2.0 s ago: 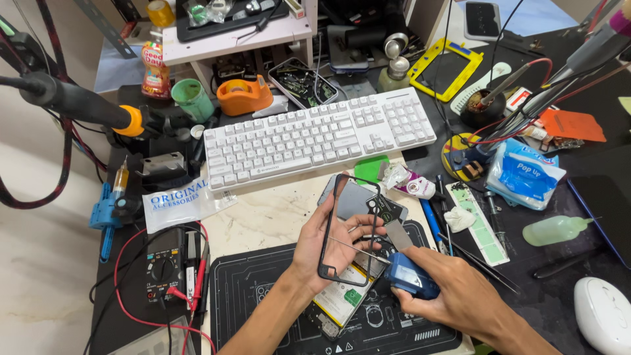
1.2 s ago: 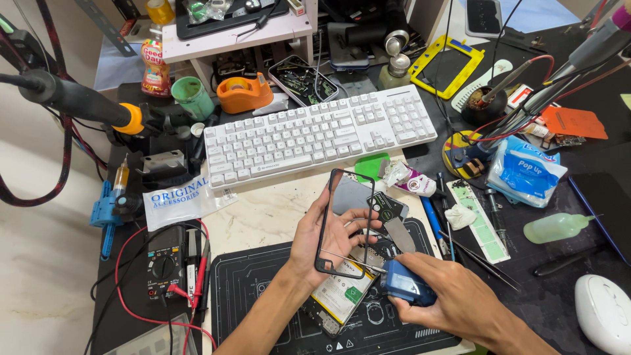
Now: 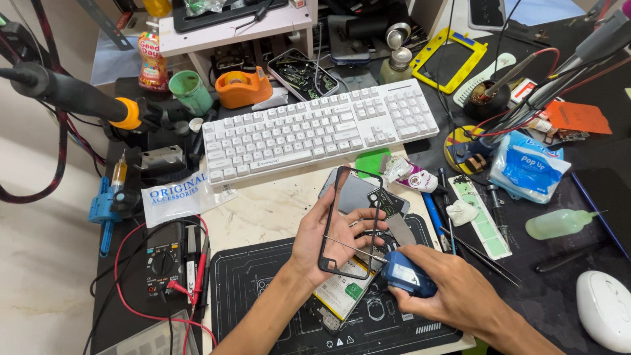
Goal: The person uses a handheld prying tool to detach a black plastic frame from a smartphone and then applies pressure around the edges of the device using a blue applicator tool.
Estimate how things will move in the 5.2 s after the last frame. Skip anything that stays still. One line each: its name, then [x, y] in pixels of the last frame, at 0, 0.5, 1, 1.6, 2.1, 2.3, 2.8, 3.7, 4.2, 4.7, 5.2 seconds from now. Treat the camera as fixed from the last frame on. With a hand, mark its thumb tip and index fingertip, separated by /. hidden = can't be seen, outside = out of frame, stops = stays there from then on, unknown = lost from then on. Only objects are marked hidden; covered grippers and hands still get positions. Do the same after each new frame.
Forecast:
black plastic phone frame: [351, 222] [351, 223] [346, 219] [346, 218] [343, 217] [341, 215] [340, 213] [299, 191] [281, 204] [276, 210] [314, 200]
blue rotary glue remover tool with metal rod: [409, 274] [408, 273] [410, 277] [406, 285] [407, 284] [406, 286] [404, 286] [384, 305] [378, 314] [375, 314] [392, 296]
left hand: [330, 187]/[355, 169] [329, 186]/[352, 165] [326, 184]/[354, 171] [326, 185]/[349, 167] [322, 183]/[355, 175] [321, 182]/[356, 180] [318, 182]/[337, 161] [259, 180]/[311, 159] [280, 206]/[305, 191] [278, 214]/[296, 194] [287, 180]/[344, 182]
right hand: [396, 295]/[396, 249] [398, 294]/[398, 249] [399, 298]/[397, 251] [393, 306]/[394, 260] [392, 306]/[394, 259] [393, 307]/[391, 260] [391, 306]/[391, 263] [372, 316]/[374, 289] [371, 321]/[370, 286] [370, 325]/[363, 290] [379, 315]/[381, 287]

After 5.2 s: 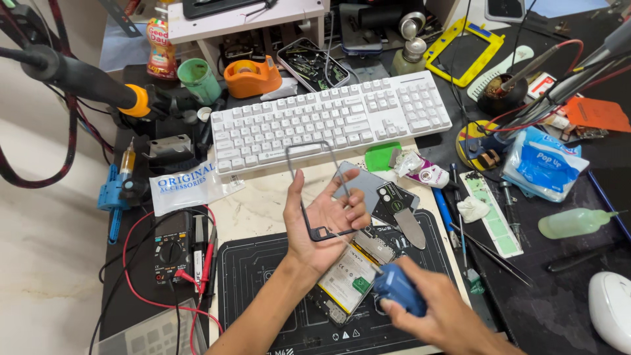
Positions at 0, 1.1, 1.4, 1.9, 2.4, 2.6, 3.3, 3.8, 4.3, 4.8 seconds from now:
black plastic phone frame: [321, 191] [296, 193] [288, 196] [285, 196] [276, 218] [277, 218] [280, 196] [300, 190] [302, 190] [309, 189]
blue rotary glue remover tool with metal rod: [399, 290] [386, 298] [384, 301] [384, 300] [382, 304] [382, 306] [384, 304] [394, 289] [387, 300] [388, 299]
left hand: [294, 170]/[352, 174] [276, 184]/[313, 162] [269, 188]/[300, 164] [270, 194]/[292, 161] [299, 227]/[266, 174] [300, 230]/[267, 175] [280, 203]/[285, 158] [274, 178]/[326, 161] [276, 178]/[326, 159] [282, 176]/[336, 161]
right hand: [386, 308]/[388, 280] [375, 307]/[380, 278] [372, 311]/[375, 281] [373, 308]/[376, 277] [371, 314]/[373, 289] [372, 316]/[372, 283] [374, 316]/[373, 278] [382, 302]/[395, 267] [374, 315]/[381, 277] [375, 314]/[385, 268]

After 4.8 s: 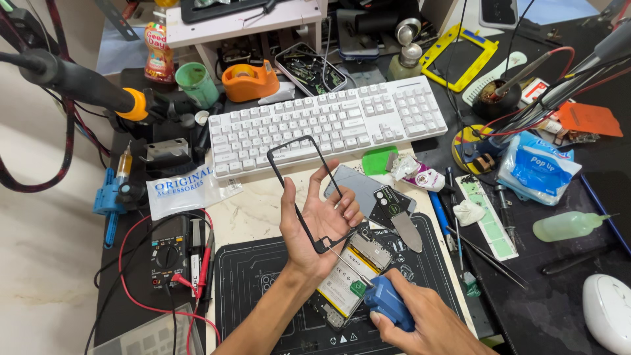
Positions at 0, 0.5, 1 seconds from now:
blue rotary glue remover tool with metal rod: [388, 303] [389, 301] [404, 291]
left hand: [285, 180]/[338, 166] [292, 178]/[346, 170] [292, 178]/[353, 170]
right hand: [375, 318]/[385, 272] [379, 319]/[383, 274] [390, 307]/[391, 275]

